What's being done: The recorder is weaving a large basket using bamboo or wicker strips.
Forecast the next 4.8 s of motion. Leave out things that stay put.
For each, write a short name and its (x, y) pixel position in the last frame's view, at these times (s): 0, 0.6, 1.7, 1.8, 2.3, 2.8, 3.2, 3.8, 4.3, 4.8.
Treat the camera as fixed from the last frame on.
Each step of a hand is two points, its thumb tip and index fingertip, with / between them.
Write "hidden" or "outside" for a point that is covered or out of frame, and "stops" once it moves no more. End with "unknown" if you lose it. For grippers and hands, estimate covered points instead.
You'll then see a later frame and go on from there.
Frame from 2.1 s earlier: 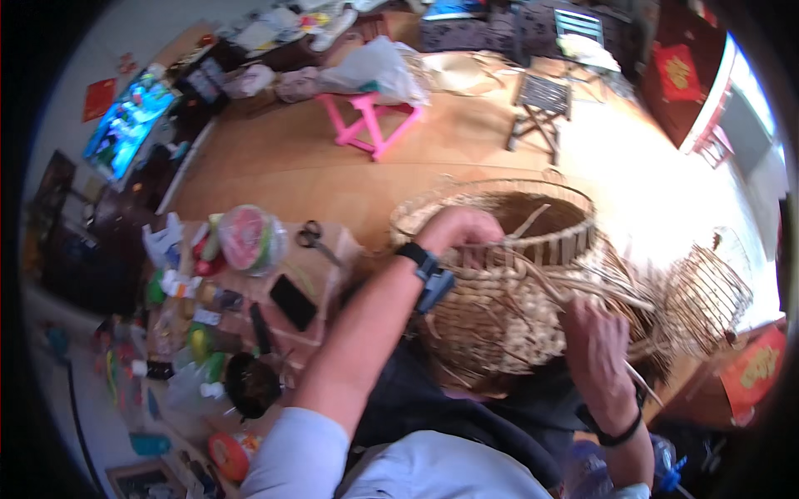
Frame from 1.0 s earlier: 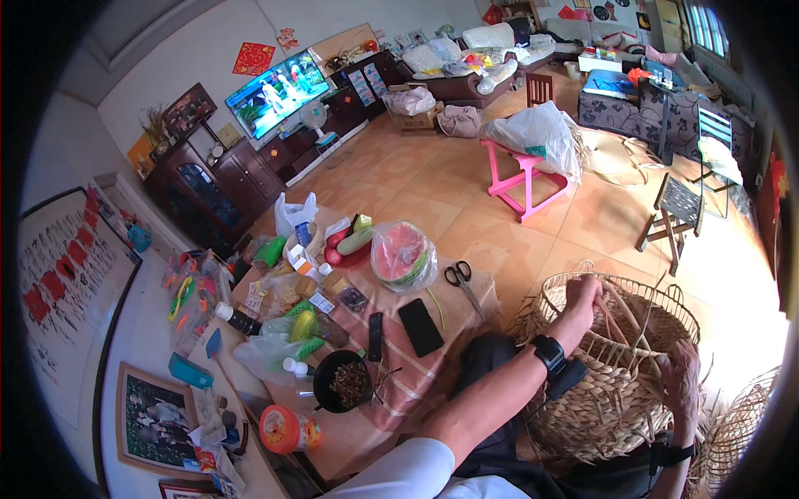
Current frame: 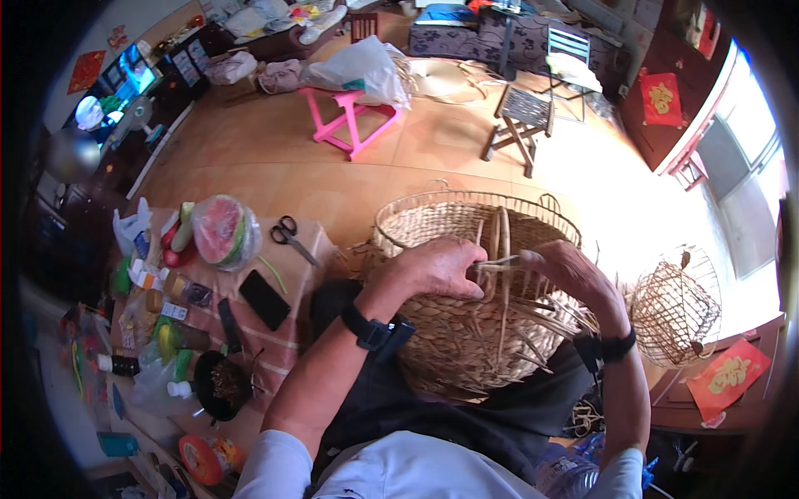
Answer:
bunch of wicker weaving strands: (502, 268) (498, 260) (543, 264) (550, 268) (530, 261) (531, 264) (528, 307) (505, 286) (515, 312) (541, 307)
left hand: (480, 298)/(475, 274) (481, 289)/(468, 271) (496, 298)/(505, 290) (504, 301)/(511, 294) (504, 286)/(499, 268) (510, 287)/(501, 269) (506, 300)/(503, 278) (492, 288)/(491, 271) (496, 297)/(494, 284) (498, 295)/(494, 283)
right hand: (525, 251)/(540, 271) (509, 229)/(508, 241) (512, 306)/(517, 282) (523, 311)/(528, 284) (521, 297)/(526, 292) (528, 292)/(534, 281) (540, 323)/(544, 314) (506, 313)/(507, 309) (504, 368)/(505, 350) (599, 318)/(606, 318)

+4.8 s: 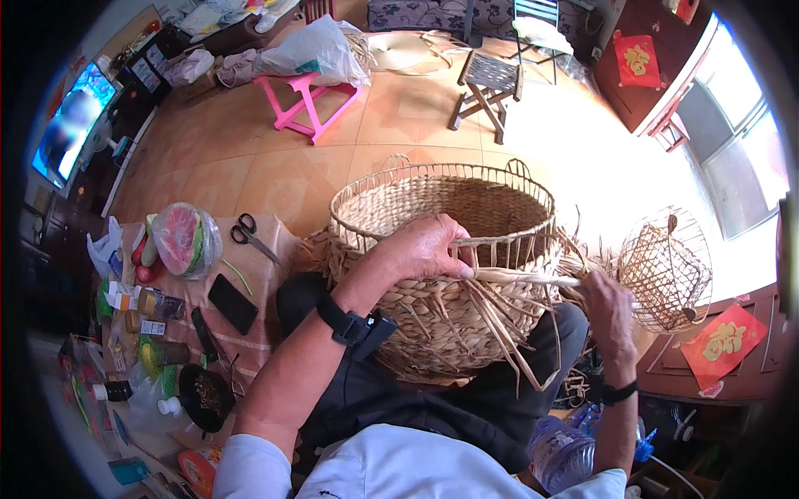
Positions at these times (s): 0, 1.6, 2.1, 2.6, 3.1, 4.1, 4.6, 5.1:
large woven wicker basket: (443, 272) (441, 281) (442, 276) (442, 275) (439, 276) (428, 263) (462, 278) (443, 275)
bunch of wicker weaving strands: (514, 284) (515, 269) (494, 258) (496, 265) (493, 276) (489, 255) (534, 241) (517, 261)
left hand: (465, 275)/(460, 262) (487, 272)/(476, 267) (481, 257)/(475, 246) (479, 252)/(476, 240) (474, 258)/(467, 235) (477, 248)/(469, 226) (486, 255)/(484, 235) (490, 248)/(481, 240)
right hand: (581, 291)/(588, 292) (529, 260)/(535, 269) (503, 262)/(508, 263) (509, 272)/(513, 267) (502, 252)/(514, 258) (484, 221)/(489, 216) (574, 176)/(586, 182) (573, 252)/(582, 230)

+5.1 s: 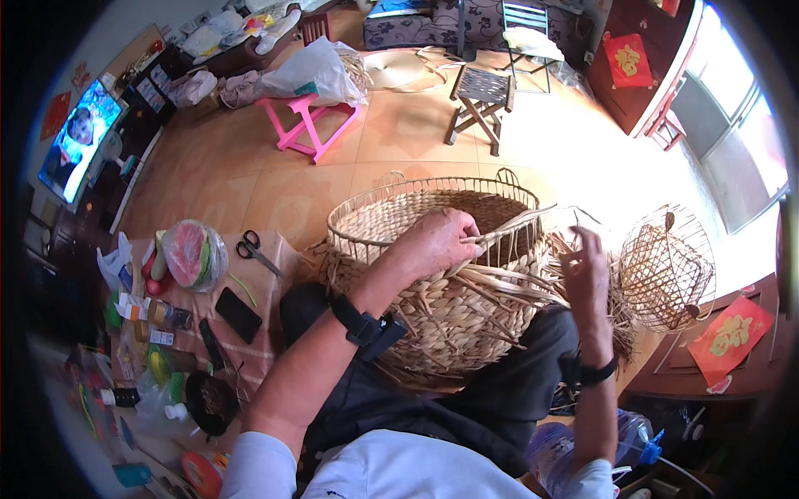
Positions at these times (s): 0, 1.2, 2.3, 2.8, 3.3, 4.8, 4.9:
large woven wicker basket: (434, 281) (433, 278) (436, 272) (439, 271) (441, 269) (455, 270) (462, 269)
bunch of wicker weaving strands: (506, 264) (483, 265) (483, 289) (496, 298) (502, 289) (469, 317) (475, 314)
left hand: (478, 252)/(470, 246) (457, 258)/(467, 247) (444, 259)/(461, 246) (446, 230)/(452, 229) (469, 249)/(466, 231) (419, 263)/(404, 270) (426, 258)/(414, 263)
right hand: (565, 254)/(572, 231) (476, 284)/(485, 268) (503, 308)/(508, 291) (535, 321)/(548, 316) (557, 285)/(563, 286) (578, 374)/(588, 369) (569, 385)/(578, 381)

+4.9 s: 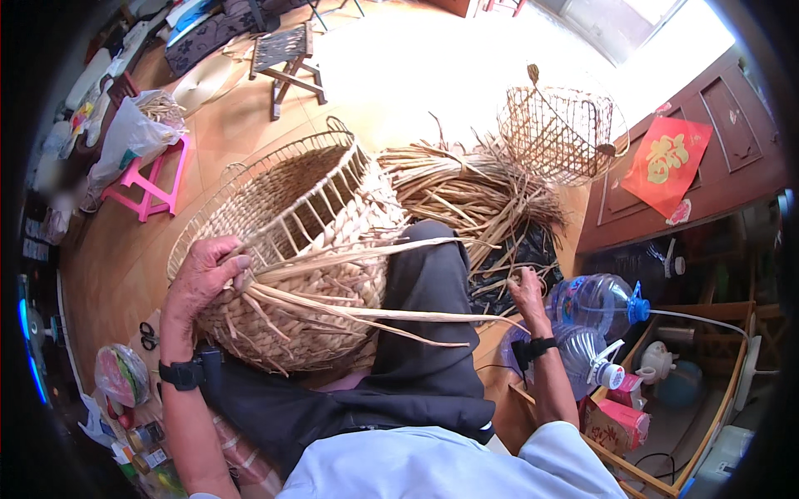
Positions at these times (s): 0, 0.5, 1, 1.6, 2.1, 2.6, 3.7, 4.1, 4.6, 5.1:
large woven wicker basket: (287, 254) (302, 239) (306, 235) (294, 258) (262, 276) (261, 275) (261, 279) stops
bunch of wicker weaving strands: (327, 289) (320, 312) (324, 311) (329, 290) (310, 292) (287, 262) (290, 281) (296, 284) (308, 270) (287, 271)
single wicker strip: hidden hidden (474, 271) (539, 221) (312, 266) (367, 250) (365, 205) hidden hidden hidden
left hand: (245, 269)/(238, 281) (229, 275)/(219, 266) (231, 276)/(221, 268) (254, 265)/(251, 255) (267, 280)/(262, 265) (270, 261)/(270, 243) (268, 276)/(264, 263) (273, 280)/(268, 263) (276, 282)/(271, 260) (276, 278)/(274, 265)
right hand: (507, 282)/(515, 274) (450, 297)/(454, 288) (462, 296)/(456, 284) (568, 221)/(564, 208) (353, 269)/(335, 249) (292, 261)/(295, 260) (300, 263)/(284, 250) (318, 280)/(301, 265) (316, 299)/(303, 286) (297, 273)/(290, 267)

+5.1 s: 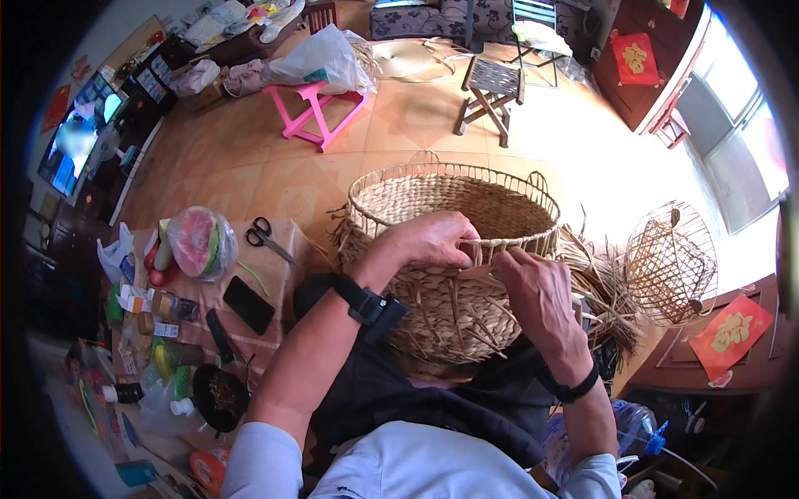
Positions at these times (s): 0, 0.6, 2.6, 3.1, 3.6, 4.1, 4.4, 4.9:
bunch of wicker weaving strands: (489, 272) (492, 261) (490, 292) (489, 280) (488, 269) (502, 252) (512, 266) (508, 266)
left hand: (471, 272)/(468, 260) (478, 265)/(475, 256) (471, 266)/(461, 250) (469, 262)/(460, 245) (469, 259)/(464, 239) (476, 261)/(473, 242) (475, 264)/(483, 243) (472, 273)/(485, 270)
right hand: (505, 279)/(504, 272) (512, 281)/(511, 263) (469, 247)/(466, 239) (476, 230)/(471, 234) (482, 221)/(481, 225) (538, 168)/(545, 175) (569, 175)/(568, 162) (507, 284)/(512, 259)

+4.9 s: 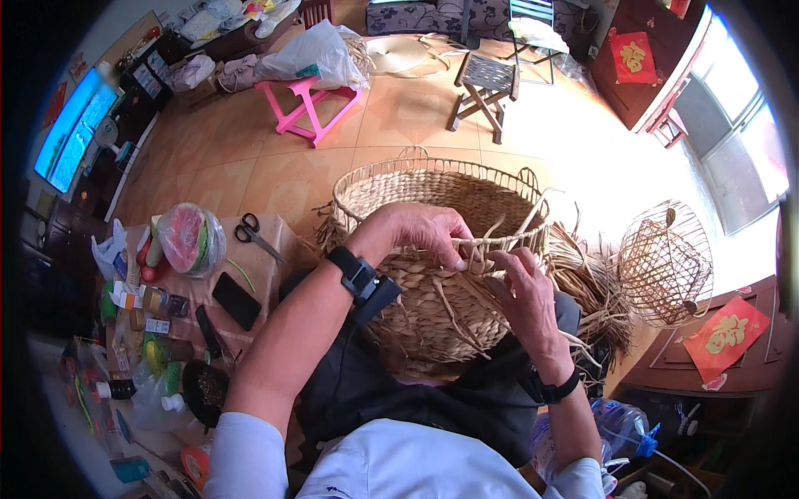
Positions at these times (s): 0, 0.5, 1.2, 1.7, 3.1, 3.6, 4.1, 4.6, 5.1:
bunch of wicker weaving strands: (493, 264) (484, 271) (473, 281) (480, 285) (507, 320) (503, 290) (498, 279) (491, 267) (505, 253)
left hand: (456, 272)/(470, 268) (470, 270)/(468, 256) (466, 267)/(473, 245) (471, 267)/(480, 246) (470, 277)/(473, 261) (465, 269)/(469, 255) (464, 269)/(471, 264) (463, 269)/(472, 263) (490, 266)/(480, 254)
right hand: (492, 283)/(496, 257) (489, 279)/(485, 260) (471, 278)/(481, 265) (488, 280)/(479, 245) (537, 362)/(544, 355) (572, 286)/(576, 277) (482, 306)/(486, 279) (500, 290)/(488, 270) (512, 266)/(512, 260)

